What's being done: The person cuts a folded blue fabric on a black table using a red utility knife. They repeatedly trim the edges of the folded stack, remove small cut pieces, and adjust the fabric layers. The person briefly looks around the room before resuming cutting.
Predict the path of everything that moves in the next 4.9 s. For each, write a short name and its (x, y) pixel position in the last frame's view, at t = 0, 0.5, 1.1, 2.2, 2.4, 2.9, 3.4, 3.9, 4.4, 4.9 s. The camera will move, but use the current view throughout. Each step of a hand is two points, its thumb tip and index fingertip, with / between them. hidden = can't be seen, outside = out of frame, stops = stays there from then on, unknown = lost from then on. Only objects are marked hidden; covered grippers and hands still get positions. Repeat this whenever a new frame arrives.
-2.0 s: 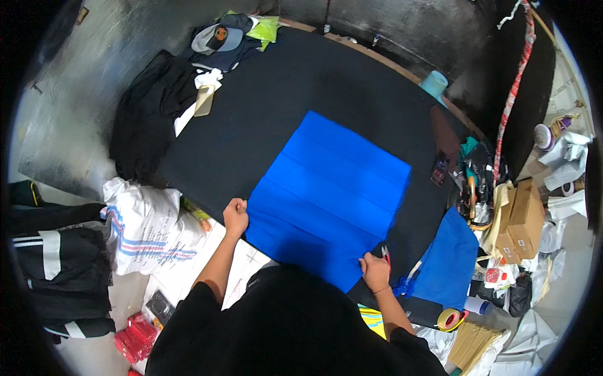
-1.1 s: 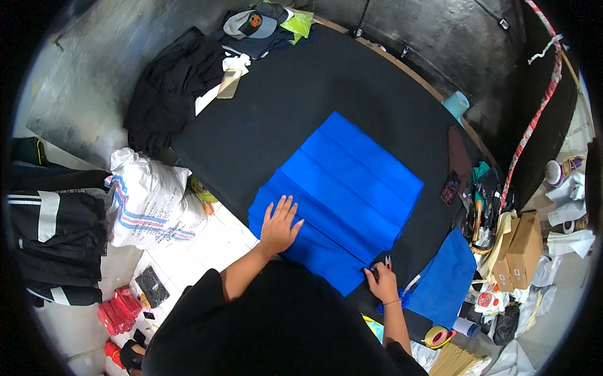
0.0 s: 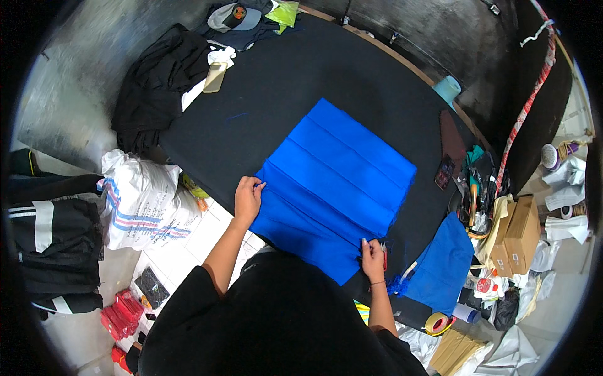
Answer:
left hand: (261, 184)/(258, 181) (275, 198)/(275, 196) (294, 201)/(288, 185) (292, 202)/(285, 184) (291, 201)/(285, 183) (289, 199)/(282, 181) (294, 198)/(289, 183) (340, 243)/(346, 230) (340, 249)/(347, 239) (335, 254)/(341, 248)
right hand: (362, 242)/(366, 249) (352, 240)/(360, 246) (359, 241)/(363, 248) (402, 302)/(404, 296) (376, 299)/(375, 292) (397, 284)/(399, 283) (400, 292)/(408, 291) (406, 294)/(403, 302) (416, 297)/(430, 296) (377, 253)/(383, 253)

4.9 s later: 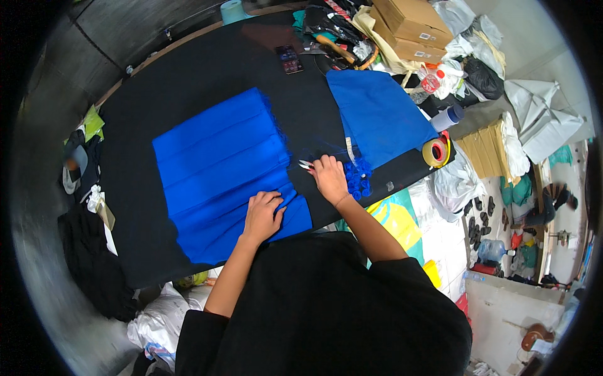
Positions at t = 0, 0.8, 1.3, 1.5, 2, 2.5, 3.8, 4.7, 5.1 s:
red thread snips: (309, 166) (295, 176) (298, 174) (300, 178) (299, 178) (296, 183) (297, 192) (295, 192) (302, 188)
left hand: (283, 212)/(281, 203) (281, 193)/(275, 183) (283, 190)/(281, 186) (283, 193)/(281, 190) (282, 188)/(280, 183) (281, 196)/(281, 193) (284, 201)/(285, 198) (284, 203)/(284, 200) (276, 192)/(274, 189)
right hand: (312, 171)/(316, 165) (285, 185)/(290, 183) (288, 187)/(292, 186) (294, 178)/(302, 185) (297, 172)/(304, 185) (292, 175)/(302, 189) (293, 186)/(302, 195) (289, 187)/(297, 197) (293, 196)/(299, 193)

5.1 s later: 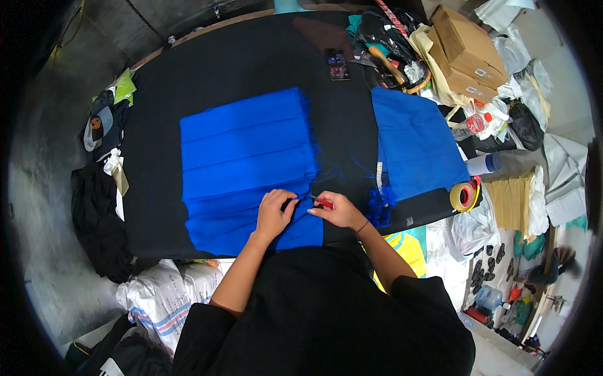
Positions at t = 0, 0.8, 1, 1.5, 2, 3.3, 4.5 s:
bright blue folded fabric: (250, 172) (247, 175) (248, 175) (247, 175) (246, 174) (245, 177) (239, 183)
red thread snips: (322, 202) (324, 202) (323, 208) (319, 212) (319, 210) (333, 189) hidden
left hand: (295, 201)/(294, 198) (302, 217)/(297, 188) (304, 219)/(300, 189) (304, 220)/(301, 189) (304, 220)/(300, 188) (299, 215)/(297, 189) (210, 229)/(205, 226)
right hand: (311, 209)/(317, 206) (322, 199)/(326, 208) (316, 200)/(328, 211) (313, 204)/(325, 216) (313, 203)/(324, 215) (324, 188)/(332, 176) (315, 196)/(317, 197)

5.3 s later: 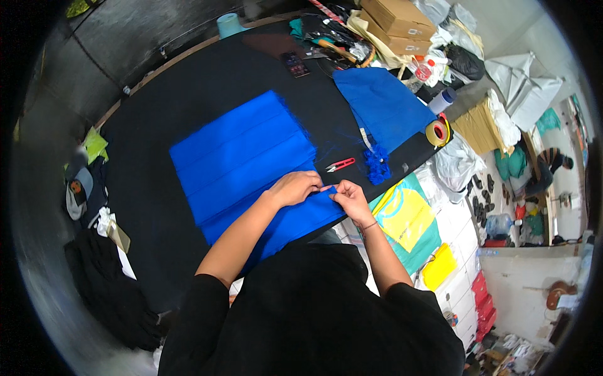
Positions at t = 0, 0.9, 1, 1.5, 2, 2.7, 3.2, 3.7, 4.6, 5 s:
left hand: (314, 188)/(321, 184) (262, 234)/(256, 226) (264, 235)/(253, 226) (263, 243)/(250, 233) (266, 256)/(255, 250) (243, 254)/(230, 252) (229, 250)/(219, 252) (228, 249)/(217, 248) (221, 248)/(215, 246) (229, 247)/(218, 250)
right hand: (332, 198)/(338, 197) (315, 193)/(315, 184) (318, 191)/(318, 179) (316, 188)/(319, 174) (351, 199)/(350, 194) (334, 190)/(336, 189) (340, 190)/(344, 193) (340, 188)/(349, 194) (335, 191)/(343, 190) (333, 197)/(343, 191)

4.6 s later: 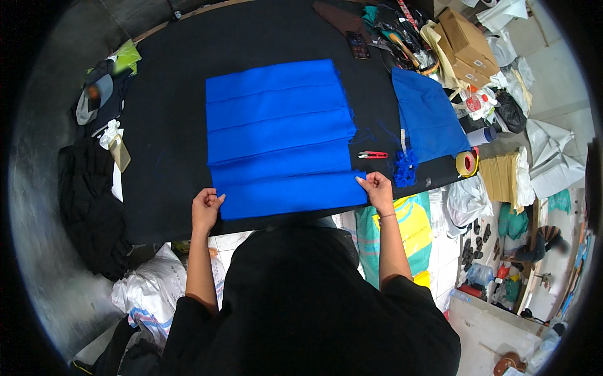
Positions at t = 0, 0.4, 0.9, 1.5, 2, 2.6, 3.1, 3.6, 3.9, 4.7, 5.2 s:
bright blue folded fabric: (281, 141) (281, 141) (280, 139) (295, 133) stops
left hand: (224, 196)/(218, 193) (232, 198)/(219, 198) (230, 195)/(215, 189) (257, 193)/(248, 170) (330, 212)/(338, 191) (349, 291)/(336, 283) (338, 266)/(321, 260) (334, 271)/(320, 261) (332, 272)/(322, 254) (319, 271)/(312, 254) (315, 269)/(310, 255)
right hand: (357, 179)/(364, 181) (353, 184)/(363, 182) (345, 180)/(357, 179) (333, 192)/(338, 174) (369, 268)/(372, 267) (329, 335)/(324, 336) (289, 306)/(280, 304) (254, 346)/(247, 355) (261, 344)/(252, 352) (262, 335)/(258, 343) (293, 291)/(288, 289)

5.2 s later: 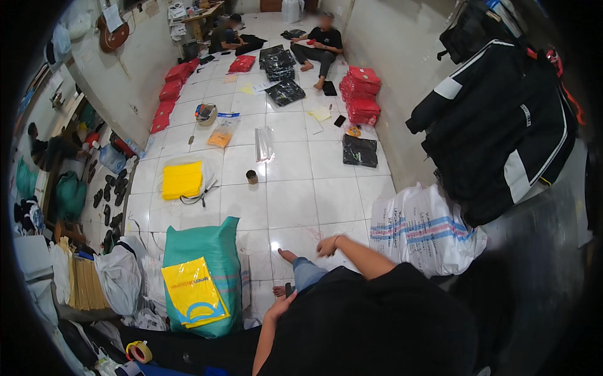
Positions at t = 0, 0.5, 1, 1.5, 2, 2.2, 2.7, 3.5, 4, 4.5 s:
left hand: (296, 292)/(297, 298) (278, 289)/(284, 299) (272, 286)/(278, 295) (265, 264)/(274, 276) (280, 278)/(292, 285) (277, 282)/(288, 286) outside outside outside outside
right hand: (317, 259)/(319, 255) (288, 275)/(288, 265) (281, 271)/(278, 262) (281, 246)/(284, 242) (270, 249)/(267, 246) (254, 255)/(250, 252) (266, 286)/(260, 284) (287, 373)/(281, 375) (286, 370)/(280, 371) (248, 368)/(248, 368)

